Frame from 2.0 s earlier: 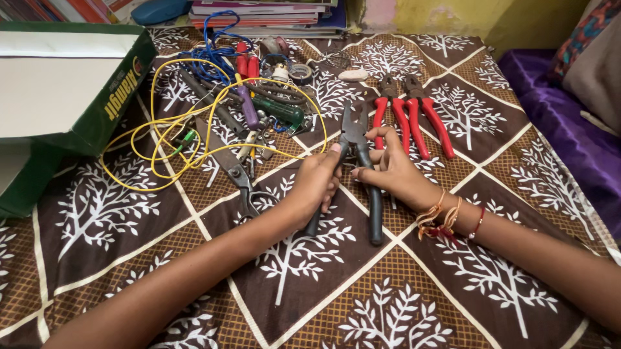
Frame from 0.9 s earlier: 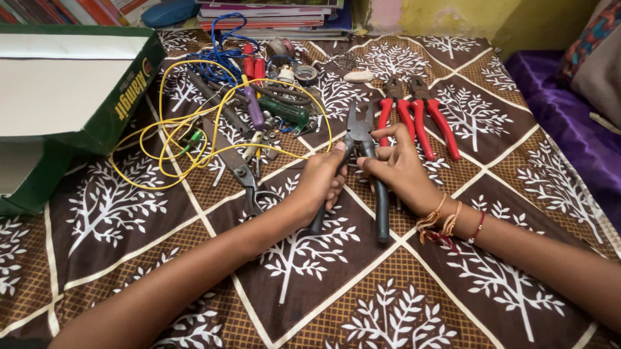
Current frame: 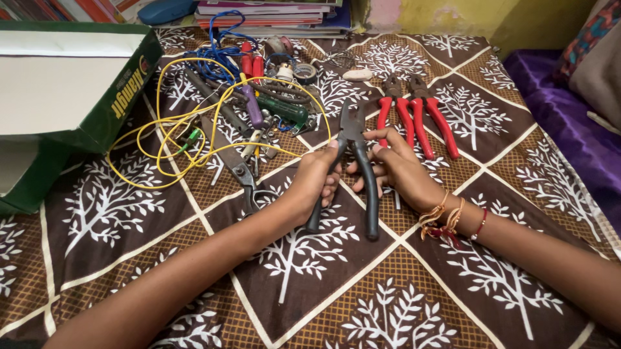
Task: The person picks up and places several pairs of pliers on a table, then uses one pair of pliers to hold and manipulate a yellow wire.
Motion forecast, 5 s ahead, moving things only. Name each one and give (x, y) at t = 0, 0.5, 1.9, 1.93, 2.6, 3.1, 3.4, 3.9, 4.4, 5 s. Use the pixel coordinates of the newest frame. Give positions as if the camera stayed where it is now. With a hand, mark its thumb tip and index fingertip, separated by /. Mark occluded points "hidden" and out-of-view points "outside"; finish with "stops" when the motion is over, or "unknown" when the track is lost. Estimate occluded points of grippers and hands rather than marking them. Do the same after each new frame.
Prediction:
black-handled pliers: (351, 153) (345, 154) (349, 157) (349, 157) (352, 156) (348, 154) (354, 160) (360, 160) (361, 160) (352, 181)
left hand: (332, 141)/(336, 170) (330, 140)/(337, 167) (337, 142)/(337, 171) (337, 143)/(337, 171) (335, 143)/(341, 168) (333, 141)/(339, 169) (340, 146)/(341, 174) (343, 149)/(344, 176) (342, 149)/(343, 176) (335, 169)/(335, 197)
right hand: (376, 148)/(364, 137) (366, 155)/(359, 136) (362, 163)/(368, 138) (362, 164)/(369, 139) (376, 156)/(366, 133) (363, 163)/(365, 139) (363, 162)/(370, 144) (374, 157)/(378, 147) (375, 157)/(377, 146) (362, 178)/(367, 168)

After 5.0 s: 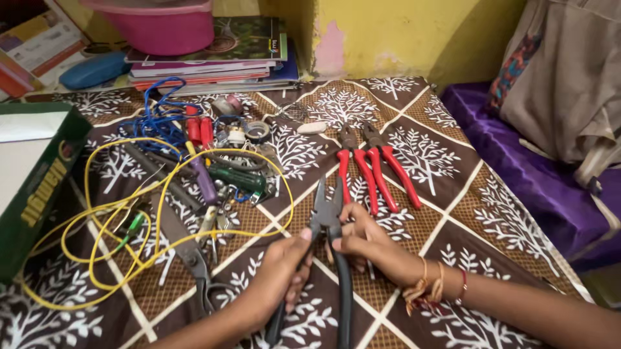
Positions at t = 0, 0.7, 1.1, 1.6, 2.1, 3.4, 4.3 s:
black-handled pliers: (324, 244) (320, 236) (321, 219) (319, 219) (309, 191) (302, 180) (305, 196)
left hand: (303, 233)/(307, 263) (303, 242)/(304, 269) (301, 231)/(302, 257) (301, 227)/(302, 253) (286, 191)/(298, 218) (287, 174)/(291, 201) (289, 186)/(297, 212)
right hand: (335, 242)/(340, 225) (330, 241)/(334, 219) (330, 223)/(337, 203) (329, 226)/(334, 202) (320, 204)/(324, 172) (316, 194)/(312, 162) (318, 218)/(309, 183)

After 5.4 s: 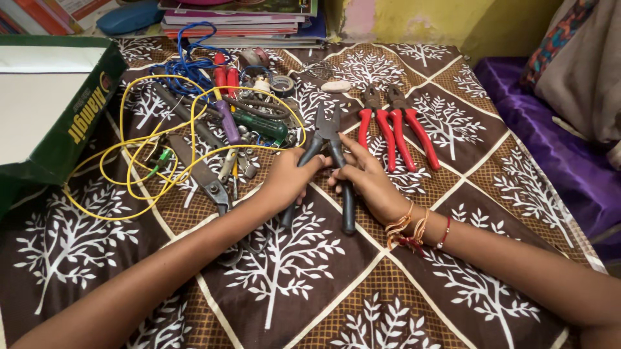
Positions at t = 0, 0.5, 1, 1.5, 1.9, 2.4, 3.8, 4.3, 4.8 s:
right hand: (340, 171)/(340, 134) (337, 169)/(340, 135) (334, 167)/(335, 134) (322, 175)/(335, 133) (341, 162)/(341, 137) (341, 160)/(337, 130) (334, 164)/(336, 131) (329, 176)/(335, 132) (334, 165)/(335, 133)

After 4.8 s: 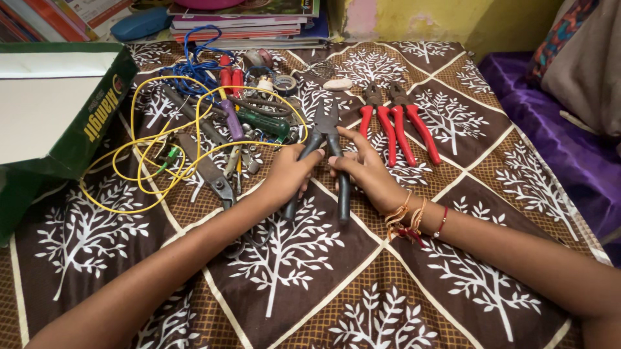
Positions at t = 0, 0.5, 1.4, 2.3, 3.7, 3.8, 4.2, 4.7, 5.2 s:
black-handled pliers: (323, 147) (323, 148) (322, 147) (321, 146) (321, 148) (323, 147) (319, 148) (331, 166) (335, 157)
left hand: (321, 152)/(313, 169) (324, 150)/(320, 159) (320, 152)/(313, 125) (319, 153)/(314, 125) (320, 153)/(313, 124) (320, 153)/(313, 125) (320, 149)/(316, 126) (345, 177)/(342, 137) (343, 163)/(339, 128)
right hand: (335, 161)/(337, 131) (333, 168)/(338, 130) (333, 163)/(335, 130) (326, 174)/(337, 130) (334, 167)/(338, 125) (337, 166)/(340, 127) (320, 181)/(340, 123) (349, 158)/(328, 141) (339, 161)/(337, 123)

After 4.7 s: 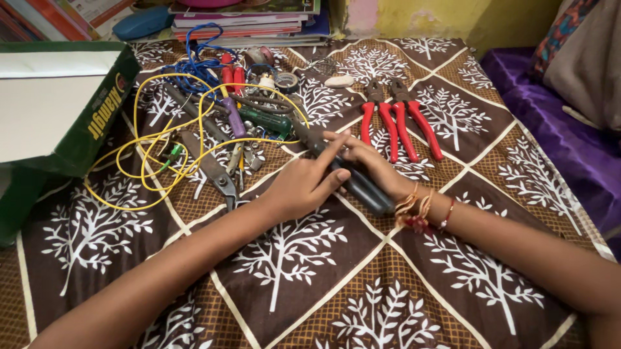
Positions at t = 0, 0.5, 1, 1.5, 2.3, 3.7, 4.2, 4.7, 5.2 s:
black-handled pliers: (333, 161) (336, 152) (334, 151) (334, 143) (328, 156) stops
left hand: (346, 171)/(344, 132) (344, 158)/(340, 122) (336, 154)/(332, 129) (335, 156)/(322, 112) (329, 160)/(299, 113) (327, 155)/(306, 122) stops
right hand: (350, 153)/(330, 136) (340, 156)/(338, 118) (342, 165)/(341, 115) (346, 163)/(349, 107) (348, 179)/(344, 112) (376, 128)/(368, 99) (360, 132)/(358, 107) (358, 133)/(357, 109) (373, 122)/(369, 100)

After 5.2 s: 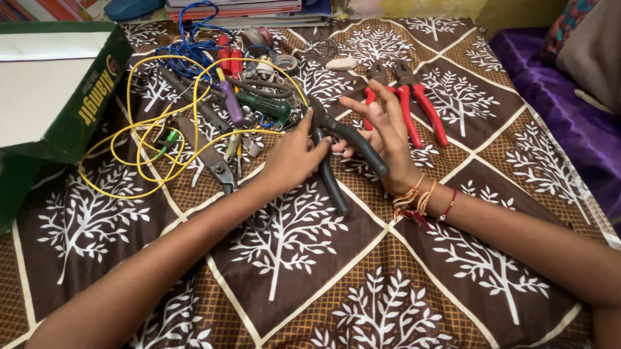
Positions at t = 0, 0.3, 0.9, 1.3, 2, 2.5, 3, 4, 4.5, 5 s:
black-handled pliers: (333, 140) (333, 140) (331, 144) (331, 145) (327, 139) (326, 138) (324, 139) (315, 154) (284, 183) (290, 176)
left hand: (327, 142)/(306, 110) (331, 143)/(314, 110) (327, 145)/(314, 111) (328, 148)/(311, 109) (329, 139)/(320, 145) (326, 144)/(314, 142) (325, 143)/(315, 142) (237, 139)/(242, 122) (199, 165)/(200, 136) (201, 173)/(204, 151)
right hand: (377, 106)/(372, 83) (360, 119)/(363, 91) (352, 129)/(356, 96) (340, 141)/(344, 106) (346, 132)/(357, 92) (357, 124)/(364, 97) (341, 144)/(339, 102) (328, 161)/(322, 122) (297, 184)/(273, 151) (301, 170)/(274, 133)

